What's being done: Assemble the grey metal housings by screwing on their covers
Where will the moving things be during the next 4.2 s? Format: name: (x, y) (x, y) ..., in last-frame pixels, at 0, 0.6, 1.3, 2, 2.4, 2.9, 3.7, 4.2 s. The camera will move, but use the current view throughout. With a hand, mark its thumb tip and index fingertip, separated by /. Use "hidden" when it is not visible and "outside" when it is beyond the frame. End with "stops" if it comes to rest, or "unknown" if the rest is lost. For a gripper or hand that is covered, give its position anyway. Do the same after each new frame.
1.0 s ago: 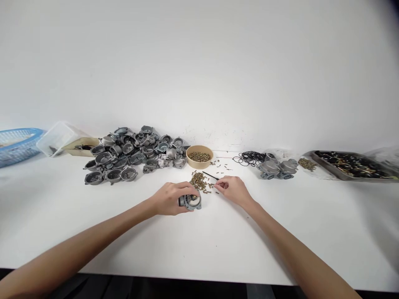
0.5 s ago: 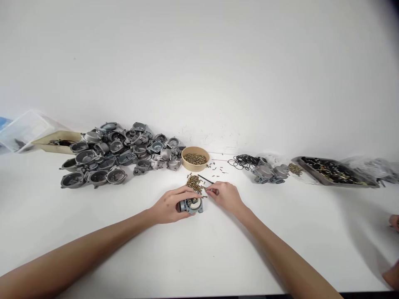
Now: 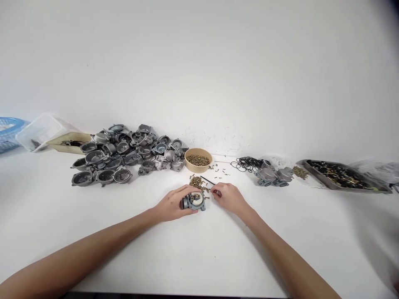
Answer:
grey metal bowl-shaped cover: (147, 168) (146, 168) (199, 191) (213, 192) (201, 195) (200, 200) (200, 201) (195, 198)
left hand: (197, 212)/(201, 193) (150, 170)/(149, 166) (189, 195)/(192, 197) (190, 206)/(197, 204) (194, 209)/(196, 191) (194, 215)/(200, 197) (188, 217)/(198, 190) (189, 198)/(193, 198)
right hand: (217, 192)/(211, 194) (231, 178)/(228, 176) (208, 196)/(198, 186) (221, 199)/(214, 182) (205, 206)/(202, 193) (211, 200)/(205, 192) (210, 170)/(206, 171) (195, 201)/(184, 201)

